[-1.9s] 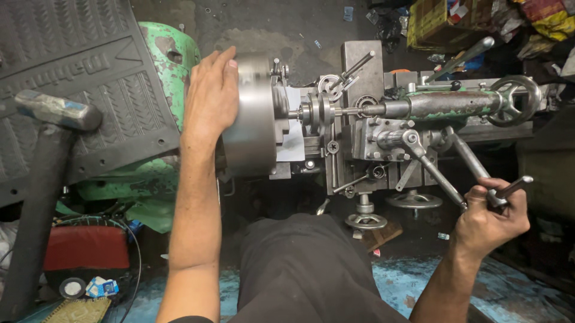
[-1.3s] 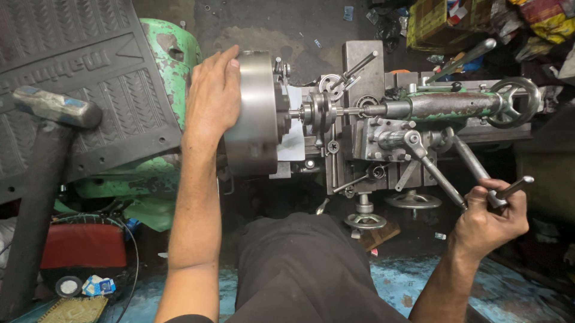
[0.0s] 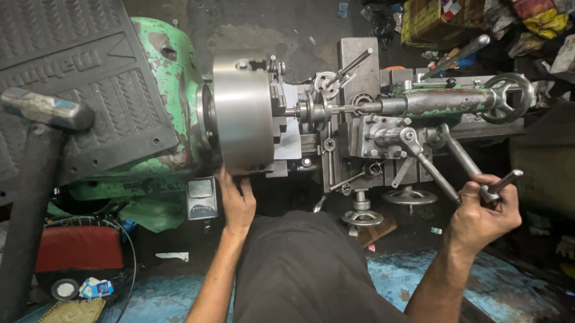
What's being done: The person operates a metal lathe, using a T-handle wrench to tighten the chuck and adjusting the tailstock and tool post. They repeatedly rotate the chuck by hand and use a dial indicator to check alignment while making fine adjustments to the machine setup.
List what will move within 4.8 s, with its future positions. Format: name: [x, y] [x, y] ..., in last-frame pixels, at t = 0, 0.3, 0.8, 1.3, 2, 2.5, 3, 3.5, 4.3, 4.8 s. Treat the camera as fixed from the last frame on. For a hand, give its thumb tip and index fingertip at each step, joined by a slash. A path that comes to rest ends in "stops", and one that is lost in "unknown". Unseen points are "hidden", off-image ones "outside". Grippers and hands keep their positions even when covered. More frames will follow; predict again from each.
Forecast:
round steel lathe chuck: [244, 111] [244, 112] [244, 111] [245, 110] [244, 114] [248, 108] [251, 108] [211, 193] stops
steel T-handle chuck wrench: [474, 172] [475, 170] [473, 171] [473, 170] [473, 169] [434, 158] [263, 52] [269, 75] [277, 109] [257, 96]
left hand: [244, 179]/[228, 163] [237, 169]/[217, 148] [224, 118]/[206, 106] [246, 175]/[247, 165] [254, 180]/[253, 181] [242, 161]/[234, 149] [248, 156]/[235, 146] [270, 178]/[280, 141] [267, 100]/[267, 77] [277, 49]/[257, 29]
right hand: [470, 180]/[473, 182] [470, 180]/[473, 182] [470, 181]/[472, 180] [467, 178]/[474, 182] [468, 176]/[473, 180] [432, 154]/[446, 155] [258, 56]/[265, 38] [263, 164]/[250, 136] [293, 147]/[295, 118] unknown

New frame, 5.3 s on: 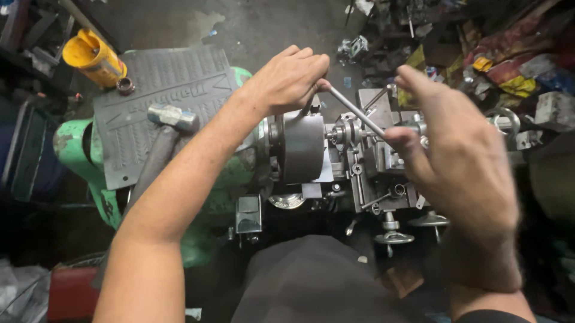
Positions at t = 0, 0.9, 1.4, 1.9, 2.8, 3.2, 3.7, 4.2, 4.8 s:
round steel lathe chuck: [303, 145] [303, 145] [298, 136] stops
steel T-handle chuck wrench: [331, 92] [331, 222] [324, 168] [306, 204] [311, 234] [306, 237] [305, 204] [555, 216] [487, 180]
left hand: [329, 87]/[314, 78] [336, 234]/[346, 227] [278, 168]/[277, 164] [277, 207]/[283, 187] [302, 235]/[303, 241] [310, 231]/[309, 236] [284, 196]/[291, 195] [267, 222]/[244, 213] [242, 223]/[223, 215]
right hand: [373, 127]/[399, 66] [339, 234]/[322, 220] [335, 187]/[318, 171] [310, 224]/[297, 204] [340, 274]/[330, 257] [333, 283]/[324, 269] [309, 243]/[301, 213] [515, 238]/[536, 233] [477, 190]/[486, 196]

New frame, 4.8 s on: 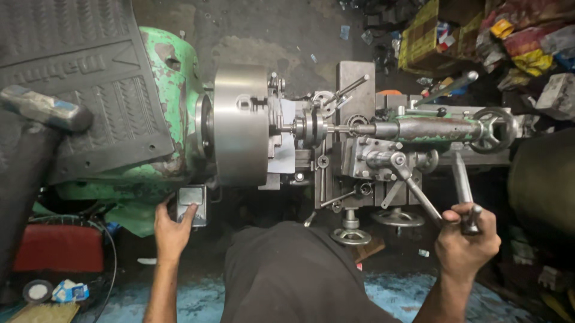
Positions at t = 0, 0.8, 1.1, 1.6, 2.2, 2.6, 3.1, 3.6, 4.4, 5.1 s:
steel T-handle chuck wrench: [465, 197] [443, 200] [442, 200] [441, 200] [439, 198] [441, 201] [443, 201] stops
left hand: [193, 206]/[172, 195] [197, 206]/[171, 194] [207, 211]/[173, 195] [209, 206]/[179, 195] [229, 152]/[222, 123] [224, 97]/[226, 70] [223, 85]/[227, 66] [221, 82]/[221, 60] [216, 76]/[219, 61] [210, 112]/[207, 88]
right hand: [451, 207]/[458, 216] [437, 211]/[444, 205] [434, 211]/[444, 204] [432, 207]/[442, 201] [428, 201]/[443, 199] [435, 205]/[444, 202] [435, 206]/[448, 205] stops

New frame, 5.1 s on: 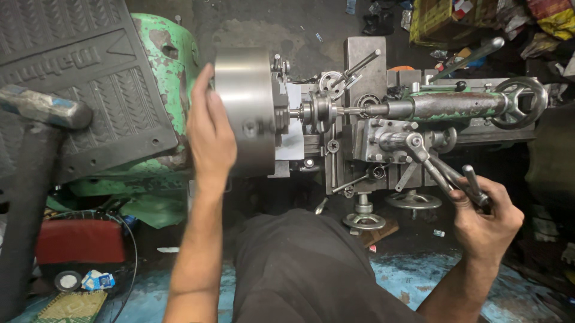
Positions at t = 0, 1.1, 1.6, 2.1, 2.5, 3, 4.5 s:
round steel lathe chuck: [246, 112] [253, 105] [258, 104] [248, 114] stops
steel T-handle chuck wrench: [465, 182] [444, 185] [277, 194] [256, 208] [267, 212] [271, 222] [497, 172]
left hand: [212, 100]/[208, 75] [243, 161]/[238, 146] [247, 167]/[234, 153] [214, 241]/[232, 214] [216, 299]/[241, 265] [238, 260]/[238, 255] [207, 195]/[182, 190]
right hand: [455, 187]/[469, 181] [428, 185]/[433, 185] [276, 217]/[272, 207] [270, 226]/[255, 204] [295, 234]/[293, 226] [298, 251]/[294, 240] [497, 174]/[508, 178]

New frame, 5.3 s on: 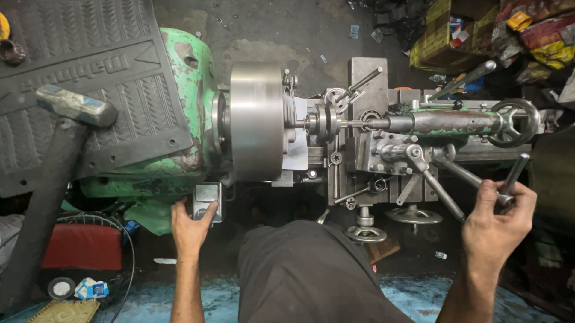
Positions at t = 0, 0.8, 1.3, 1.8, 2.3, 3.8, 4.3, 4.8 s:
steel T-handle chuck wrench: [490, 186] [479, 185] [492, 194] [335, 236] [257, 215] hidden hidden hidden
left hand: [216, 204]/[186, 197] [224, 205]/[195, 197] [229, 204]/[208, 192] [304, 284]/[311, 265] [256, 224]/[249, 217] [273, 203]/[269, 199] [289, 165]/[287, 164] [305, 170]/[317, 178]
right hand: [486, 188]/[493, 191] [473, 182]/[478, 182] [492, 192]/[497, 191] [306, 277]/[287, 262] [541, 148]/[549, 140] [506, 83]/[512, 91] [508, 84]/[514, 90] [509, 86]/[513, 91]

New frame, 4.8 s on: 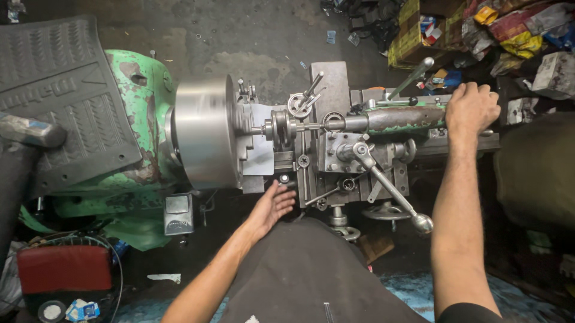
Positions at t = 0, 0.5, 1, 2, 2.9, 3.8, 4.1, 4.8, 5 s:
white sheet of paper: [259, 146] [271, 141] [273, 140] [269, 140] [272, 139] [278, 139] stops
left hand: [276, 176]/[291, 183] [285, 164]/[293, 167] [294, 164]/[298, 177] [290, 158]/[296, 175] [284, 166]/[288, 170] [293, 166]/[288, 173] [300, 179]/[293, 179] [188, 217]/[167, 212] [186, 211]/[161, 210]
right hand: [462, 80]/[468, 84] [461, 79]/[468, 82] [462, 81]/[468, 84] [464, 91]/[468, 84] [464, 93]/[465, 88] [464, 96]/[464, 91] [468, 97]/[475, 86] [484, 104]/[484, 95] [458, 108]/[481, 91]

